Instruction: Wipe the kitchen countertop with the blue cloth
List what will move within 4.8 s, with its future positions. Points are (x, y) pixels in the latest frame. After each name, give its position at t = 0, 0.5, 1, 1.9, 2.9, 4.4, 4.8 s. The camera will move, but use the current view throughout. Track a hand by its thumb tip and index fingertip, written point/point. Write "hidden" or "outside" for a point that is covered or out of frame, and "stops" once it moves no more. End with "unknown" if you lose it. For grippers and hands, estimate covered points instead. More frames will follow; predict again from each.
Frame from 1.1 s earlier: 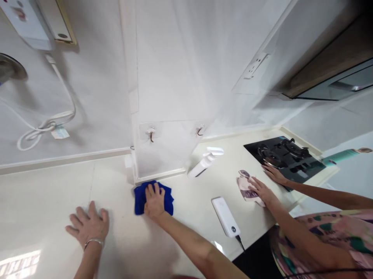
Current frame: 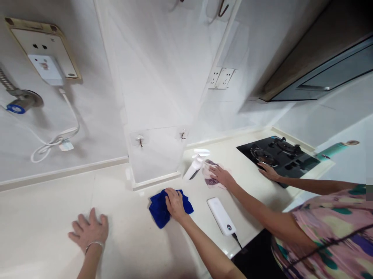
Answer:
blue cloth: (168, 206) (162, 201) (165, 200) (155, 201) (183, 219) (174, 201) (175, 185)
right hand: (166, 199)/(164, 191) (158, 193)/(158, 184) (150, 195)/(149, 188) (143, 204)/(140, 195) (174, 224)/(170, 211) (177, 197)/(176, 188) (169, 179)/(169, 174)

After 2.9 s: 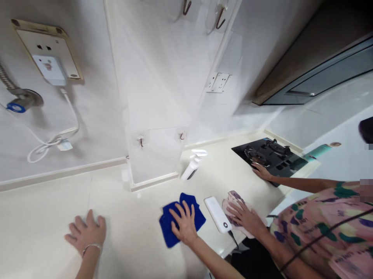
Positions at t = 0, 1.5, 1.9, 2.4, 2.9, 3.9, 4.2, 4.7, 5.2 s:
blue cloth: (182, 219) (172, 201) (174, 186) (155, 192) (148, 193) (177, 185) (171, 189) (143, 201) (140, 223)
right hand: (172, 224)/(169, 211) (176, 197)/(175, 188) (167, 180)/(167, 175) (144, 193)/(143, 184) (136, 195)/(132, 188) (175, 181)/(172, 175) (165, 185)/(164, 178) (131, 206)/(125, 198) (156, 198)/(142, 204)

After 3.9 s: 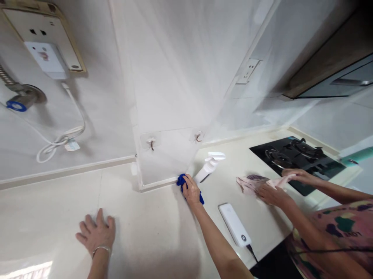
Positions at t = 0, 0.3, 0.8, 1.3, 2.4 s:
blue cloth: (188, 188) (181, 191) (152, 203) (149, 231) (135, 237)
right hand: (186, 183)/(183, 176) (175, 187)/(174, 179) (140, 208)/(134, 199) (166, 204)/(151, 210) (207, 250)/(200, 242)

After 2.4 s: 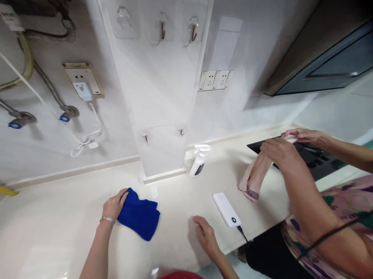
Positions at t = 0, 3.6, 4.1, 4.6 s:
blue cloth: (139, 215) (137, 171) (135, 181) (141, 198)
left hand: (126, 194)/(125, 189) (141, 162)/(141, 160) (141, 173)/(142, 170) (150, 199)/(153, 193)

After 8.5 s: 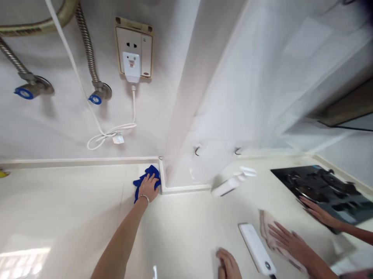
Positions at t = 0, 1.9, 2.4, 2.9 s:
blue cloth: (147, 182) outside (81, 272) outside
left hand: (156, 188)/(158, 181) outside unknown
right hand: (222, 272)/(216, 256) outside outside/(81, 261) outside

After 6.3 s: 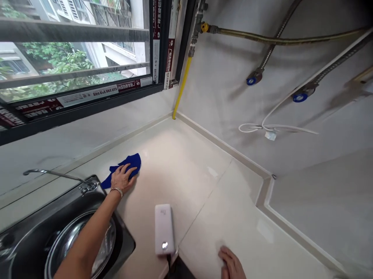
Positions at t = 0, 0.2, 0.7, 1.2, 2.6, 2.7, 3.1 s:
blue cloth: (124, 170) (127, 192) (133, 232) (133, 273) outside outside outside
left hand: (135, 175)/(136, 168) (138, 199)/(138, 190) (141, 246)/(144, 234) outside/(152, 267) outside outside outside

